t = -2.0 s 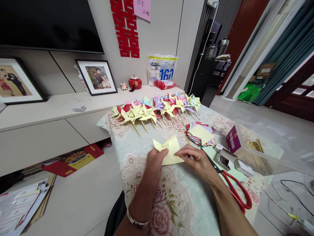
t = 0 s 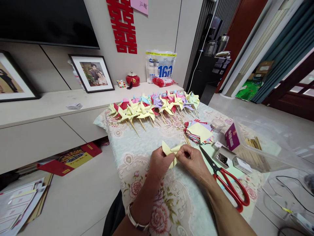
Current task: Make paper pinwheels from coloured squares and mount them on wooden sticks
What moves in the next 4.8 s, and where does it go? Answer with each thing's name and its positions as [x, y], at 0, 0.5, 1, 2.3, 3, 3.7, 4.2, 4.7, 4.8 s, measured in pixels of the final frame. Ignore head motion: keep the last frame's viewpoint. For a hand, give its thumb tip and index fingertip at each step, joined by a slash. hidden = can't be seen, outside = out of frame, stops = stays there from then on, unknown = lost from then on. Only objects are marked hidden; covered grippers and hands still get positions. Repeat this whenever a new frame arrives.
yellow paper pinwheel: [173, 154] [172, 154] [174, 157] [182, 150] [176, 152] [167, 149] [170, 150] stops
left hand: [175, 154]/[175, 152] [174, 155]/[174, 154] [171, 159]/[172, 159] [182, 145]/[182, 143] [179, 152]/[179, 147] [170, 148]/[171, 145] [174, 151]/[174, 148] [176, 154]/[176, 150] [176, 154]/[176, 150]
right hand: [178, 155]/[182, 159] [176, 155]/[180, 159] [181, 152]/[179, 135] [184, 151]/[184, 135] [180, 151]/[181, 143] [178, 155]/[174, 155] [177, 156]/[177, 159] stops

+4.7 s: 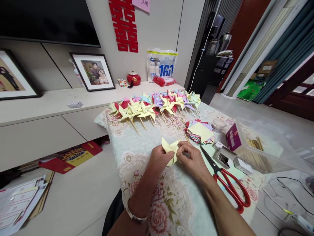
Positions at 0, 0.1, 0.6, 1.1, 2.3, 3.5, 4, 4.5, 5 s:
yellow paper pinwheel: [171, 151] [172, 151] [172, 152] [173, 152] [175, 152] [174, 152] [175, 148] [174, 146] [173, 142]
left hand: [176, 154]/[176, 149] [176, 154]/[176, 150] [177, 154]/[176, 150] [176, 155]/[177, 152] [179, 155]/[180, 151] [178, 153]/[177, 151] [179, 148]/[176, 148] [177, 145]/[174, 145] [176, 141]/[175, 142]
right hand: [179, 154]/[178, 157] [178, 154]/[178, 157] [179, 154]/[179, 157] [178, 155]/[179, 158] [177, 155]/[182, 135] [227, 160]/[225, 161] [230, 158]/[224, 161] [224, 158]/[221, 163] [218, 154]/[222, 160]

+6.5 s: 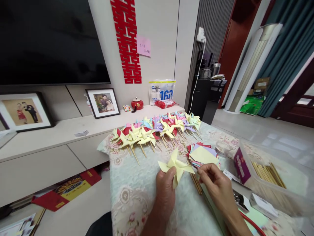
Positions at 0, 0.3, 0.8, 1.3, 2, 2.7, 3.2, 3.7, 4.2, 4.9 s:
yellow paper pinwheel: [175, 167] [179, 170] [164, 164] [174, 169] [184, 175] stops
small metal pin: [198, 168] [197, 173] [199, 172] [197, 170] [189, 178] hidden hidden hidden hidden hidden
left hand: [178, 167]/[179, 164] [182, 169]/[181, 163] [165, 164]/[164, 163] [176, 168]/[175, 165] [190, 177]/[190, 175] [189, 177]/[189, 177] [190, 178]/[189, 179] stops
right hand: [199, 171]/[200, 176] [199, 171]/[199, 175] [200, 169]/[202, 174] [199, 172]/[198, 175] [191, 177]/[191, 182] [192, 177]/[192, 182] [193, 178]/[194, 183] stops

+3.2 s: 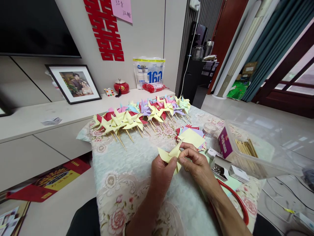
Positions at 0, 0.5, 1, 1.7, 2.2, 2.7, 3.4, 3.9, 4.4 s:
right hand: [180, 158]/[180, 163] [180, 157]/[181, 163] [180, 157]/[181, 163] [179, 158]/[181, 163] [178, 157]/[179, 150] [178, 156]/[181, 139] [179, 157]/[179, 145] [180, 159]/[180, 147] [180, 159]/[179, 148]

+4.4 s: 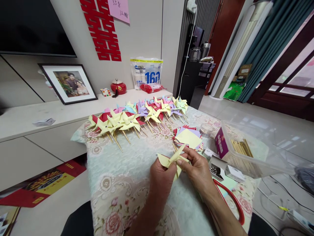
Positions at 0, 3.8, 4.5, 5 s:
yellow paper pinwheel: [173, 160] [155, 151] [163, 152] [173, 160]
left hand: [176, 162]/[174, 163] [159, 149]/[157, 147] [165, 152]/[163, 151] [176, 163]/[173, 160]

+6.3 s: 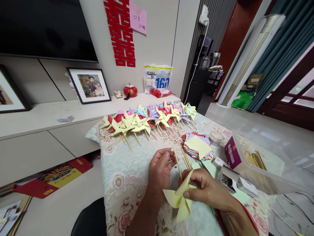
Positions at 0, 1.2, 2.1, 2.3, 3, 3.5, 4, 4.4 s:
yellow paper pinwheel: [181, 196] [196, 180] [200, 178] [200, 178] [200, 176] [200, 177] [201, 177] [199, 174]
wooden stick: [178, 165] [187, 164] [189, 166] stops
left hand: [171, 153]/[171, 152] [186, 163]/[184, 163] [189, 166]/[188, 167] [189, 166]/[188, 168] [189, 166]/[189, 169] stops
right hand: [183, 195]/[183, 196] [193, 171]/[190, 174] [197, 169]/[192, 172] [197, 169]/[192, 172] [197, 169]/[192, 172] [198, 169]/[192, 172] [199, 169]/[194, 174] [197, 168]/[195, 162]

